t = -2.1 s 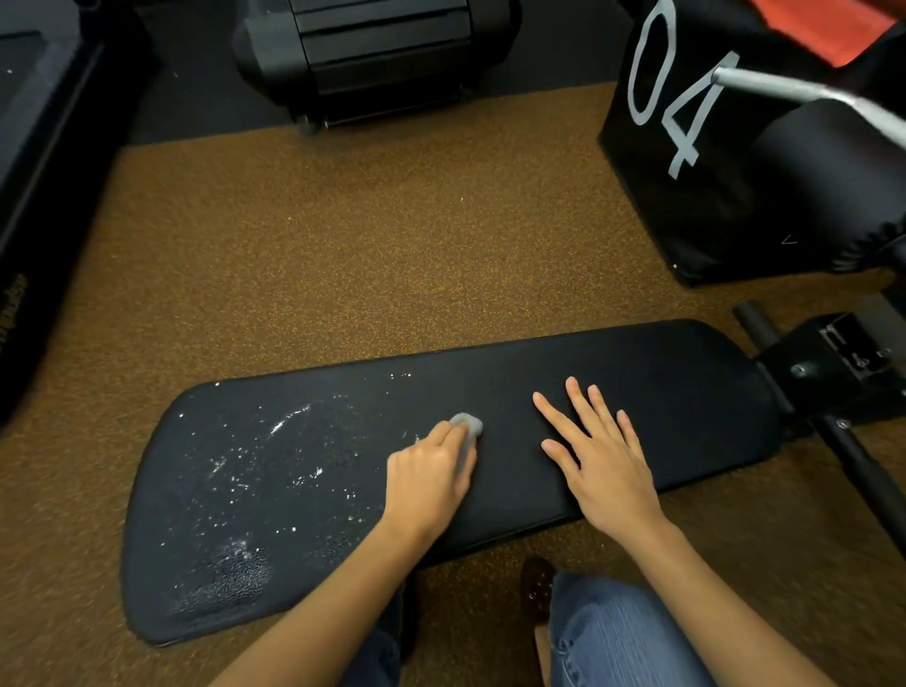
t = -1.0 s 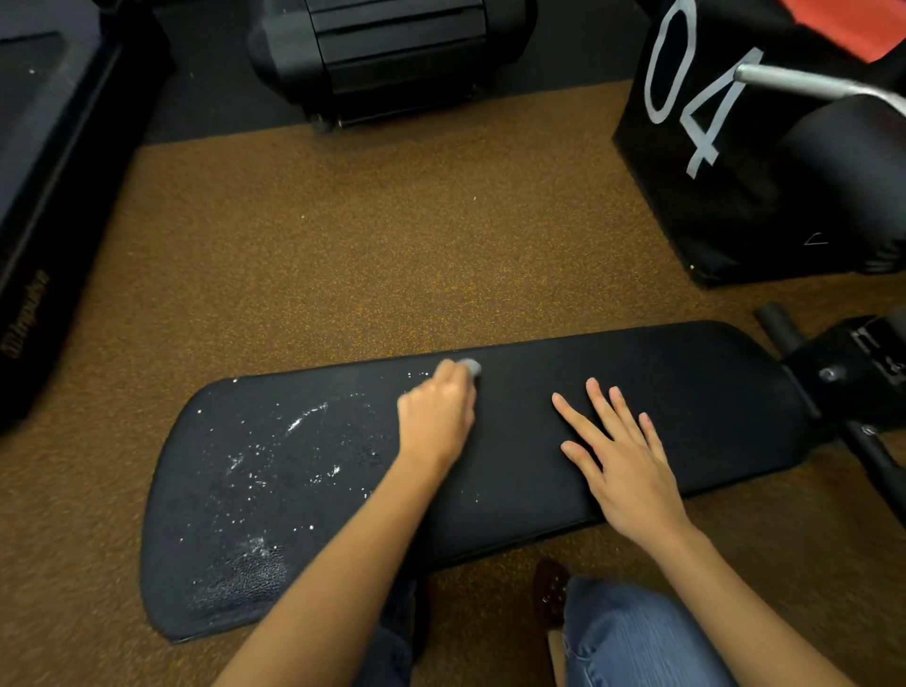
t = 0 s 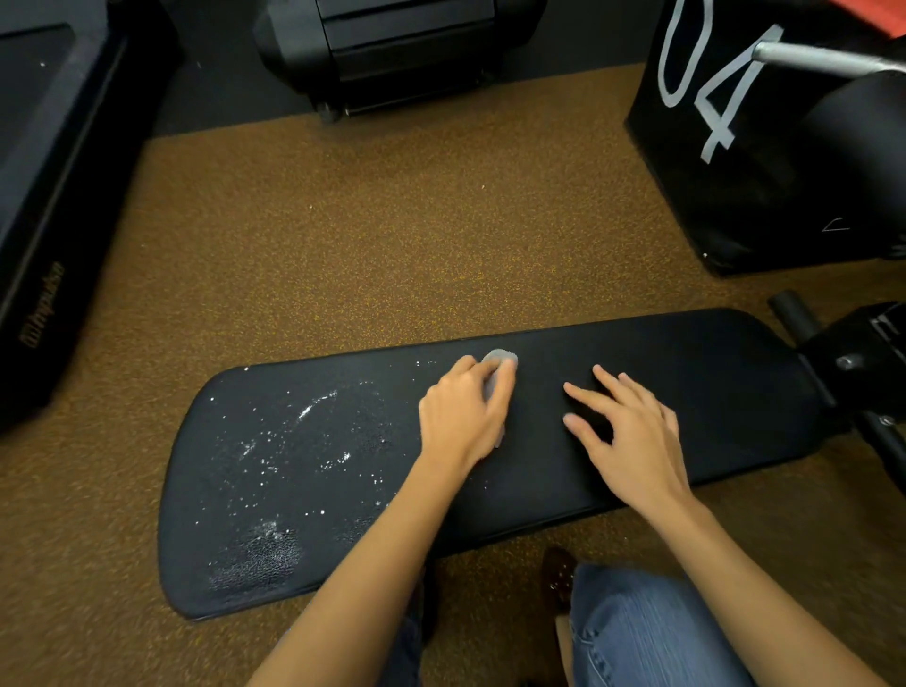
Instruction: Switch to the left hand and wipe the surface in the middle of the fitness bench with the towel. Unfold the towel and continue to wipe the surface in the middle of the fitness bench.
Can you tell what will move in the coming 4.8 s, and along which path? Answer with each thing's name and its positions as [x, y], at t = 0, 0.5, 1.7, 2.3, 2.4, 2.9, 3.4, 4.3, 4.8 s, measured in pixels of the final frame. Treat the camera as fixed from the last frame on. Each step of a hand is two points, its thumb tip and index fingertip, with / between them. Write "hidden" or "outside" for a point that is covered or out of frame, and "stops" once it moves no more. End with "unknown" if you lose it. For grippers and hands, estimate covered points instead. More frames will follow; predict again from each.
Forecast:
small grey towel: [495, 373] [491, 405] [497, 418] [479, 385] [469, 362] [444, 389] [443, 400] [453, 435] [456, 443]
left hand: [504, 361]/[494, 380] [497, 368]/[496, 342] [423, 470]/[470, 453] [393, 464]/[368, 417] [388, 467]/[366, 419] [364, 471]/[351, 425] [372, 472]/[359, 430] [369, 469]/[355, 422] [369, 469]/[355, 422]
right hand: [572, 413]/[567, 378] [506, 358]/[506, 355] [565, 438]/[542, 439] [445, 400]/[474, 349] [448, 378]/[460, 335] [438, 402]/[427, 366] [432, 418]/[420, 376] [440, 471]/[431, 416] [445, 484]/[434, 417]

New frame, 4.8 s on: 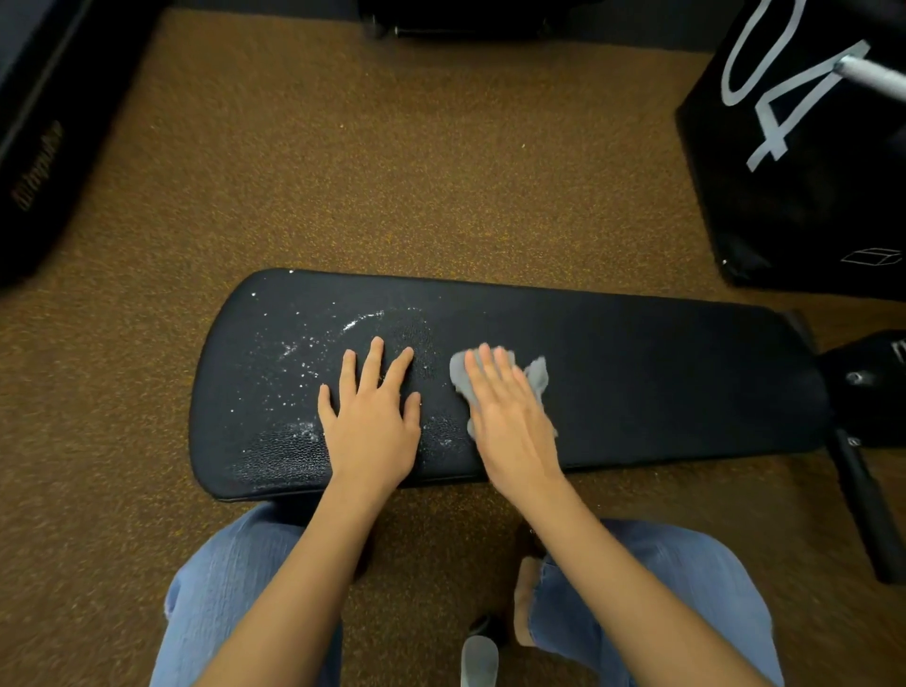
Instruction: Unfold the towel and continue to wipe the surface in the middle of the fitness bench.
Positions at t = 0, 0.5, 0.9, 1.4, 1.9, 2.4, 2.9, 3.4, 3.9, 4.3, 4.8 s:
small grey towel: [495, 382] [499, 363] [520, 294] [462, 302] [459, 312] [466, 320] [502, 396] [507, 402] [497, 426] [482, 428] [471, 434]
right hand: [477, 419]/[479, 354] [480, 383]/[484, 320] [496, 303]/[516, 259] [449, 316]/[443, 278] [454, 332]/[442, 292] [455, 330]/[452, 276] [517, 430]/[498, 382] [532, 423]/[514, 384] [531, 448]/[493, 414] [486, 455]/[457, 416] [479, 464]/[453, 413]

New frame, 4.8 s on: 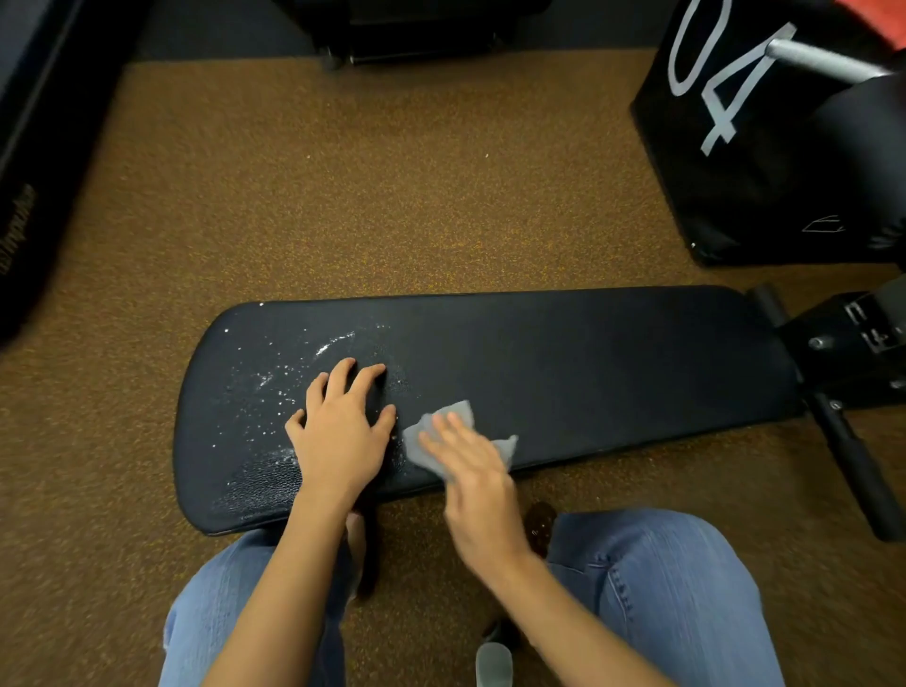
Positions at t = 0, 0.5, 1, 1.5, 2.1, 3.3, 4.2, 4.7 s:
small grey towel: [449, 441] [431, 418] [416, 401] [417, 422] [421, 429] [412, 405] [415, 346] [423, 382]
left hand: [388, 403]/[379, 364] [391, 405]/[392, 374] [443, 428]/[442, 387] [439, 452]/[427, 402] [419, 473]/[436, 412] [417, 429]/[442, 388] [432, 365]/[453, 316] [431, 398]/[422, 344]
right hand: [460, 469]/[429, 423] [478, 368]/[483, 334] [494, 399]/[489, 361] [480, 419]/[472, 378] stops

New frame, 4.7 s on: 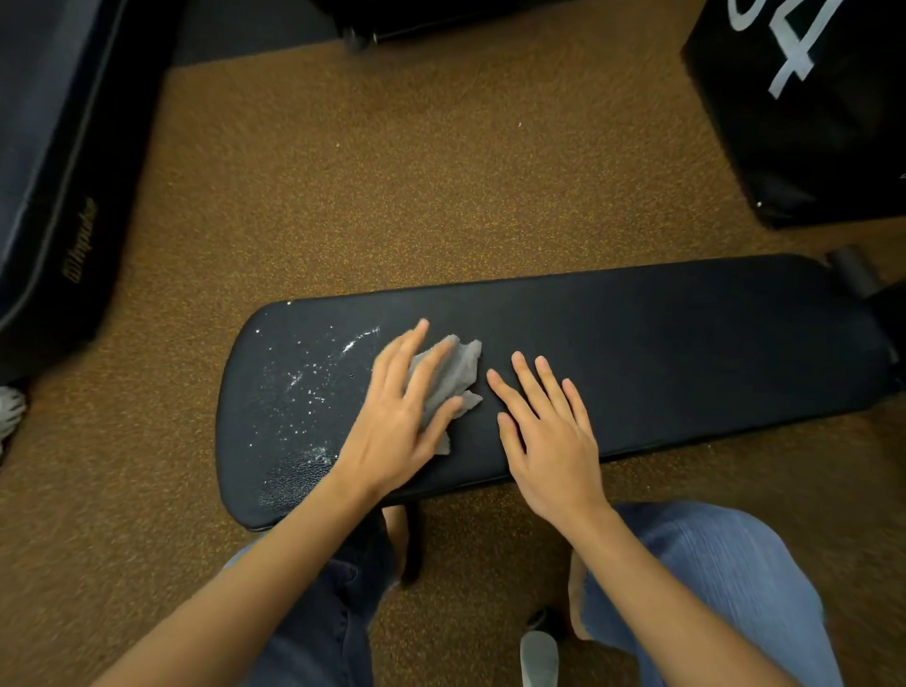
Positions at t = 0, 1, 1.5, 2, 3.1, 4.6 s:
small grey towel: [447, 380] [455, 334] [447, 356] [433, 366] [439, 384] [422, 323]
left hand: [457, 396]/[445, 340] [456, 325]/[443, 332] [451, 354]/[438, 365] [438, 368]/[427, 366] [441, 384]/[432, 392] [425, 314]/[411, 331]

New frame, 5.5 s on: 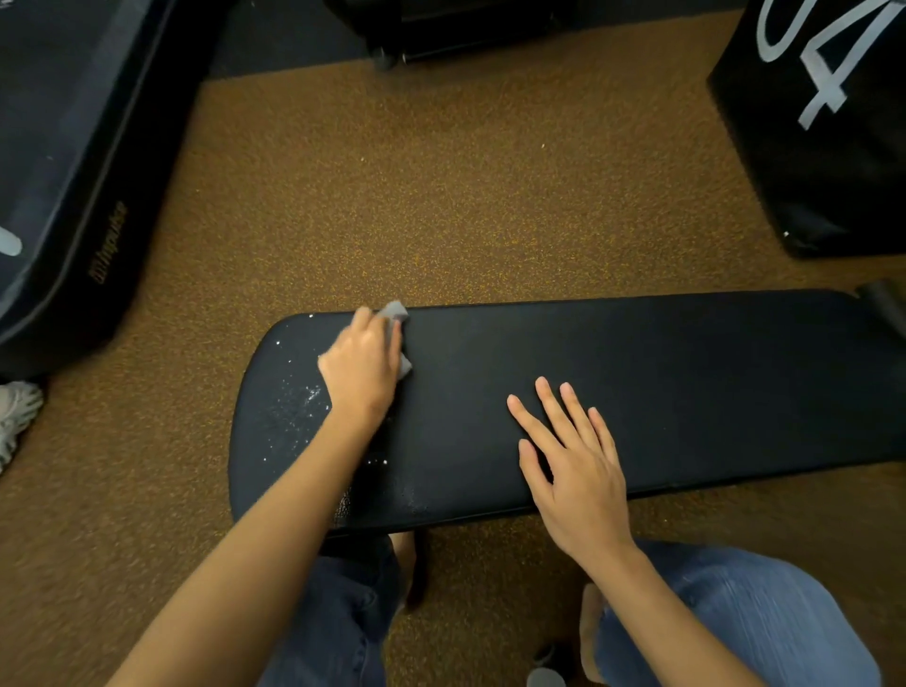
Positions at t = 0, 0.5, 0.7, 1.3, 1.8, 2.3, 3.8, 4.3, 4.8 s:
small grey towel: [392, 334] [420, 417] [399, 404] [382, 331] [362, 381] [348, 412] [353, 461] [366, 478] [335, 375]
left hand: [395, 324]/[381, 343] [407, 398]/[394, 366] [325, 430]/[296, 393] [305, 479]/[297, 431] [348, 504]/[297, 435] [347, 503]/[295, 435] [340, 505]/[291, 432] [338, 509]/[292, 433] [345, 504]/[297, 432]
right hand: [529, 440]/[521, 397] [464, 417]/[466, 374] [361, 428]/[386, 363] [370, 339]/[357, 296] [393, 411]/[379, 386] [371, 447]/[348, 419] [355, 463]/[347, 461] [374, 484]/[362, 472] [350, 374]/[344, 362]

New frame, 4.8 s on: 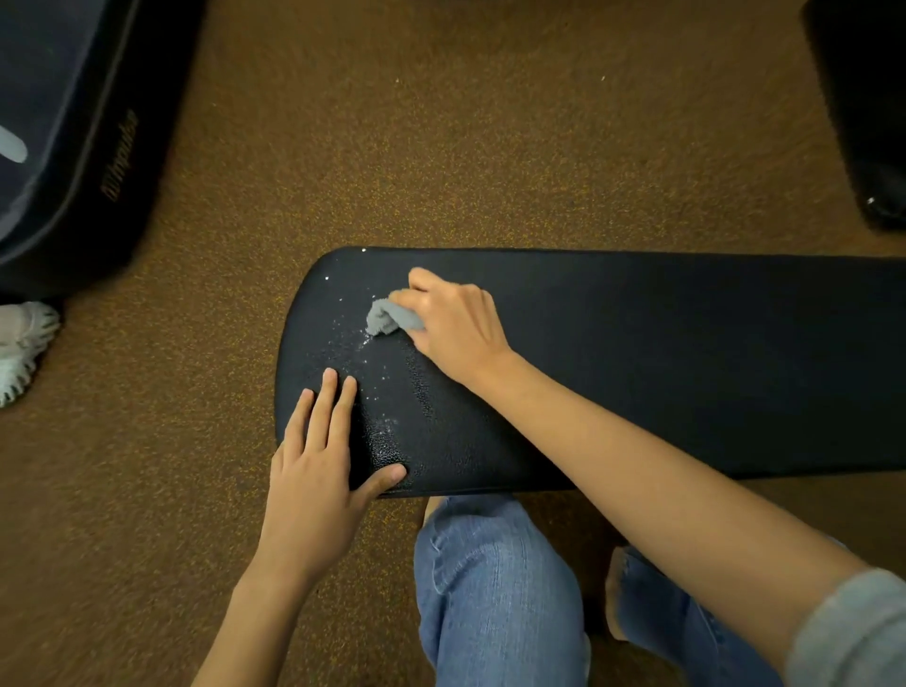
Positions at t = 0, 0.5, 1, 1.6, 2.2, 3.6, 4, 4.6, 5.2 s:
small grey towel: [392, 317] [377, 247] [363, 292] [341, 265] [330, 286] [405, 381] [381, 326] [376, 394] [365, 399]
left hand: [408, 460]/[351, 377] [403, 459]/[352, 376] [404, 457]/[351, 376] [404, 458]/[351, 375] [403, 459]/[351, 375] [413, 382]/[406, 335] [376, 338]/[378, 284] [370, 414]/[373, 357] [356, 414]/[358, 362]
right hand: [409, 318]/[402, 304] [352, 250]/[399, 248] [362, 297]/[365, 293] [347, 250]/[364, 251] [328, 280]/[338, 276] [448, 325]/[448, 276] stops

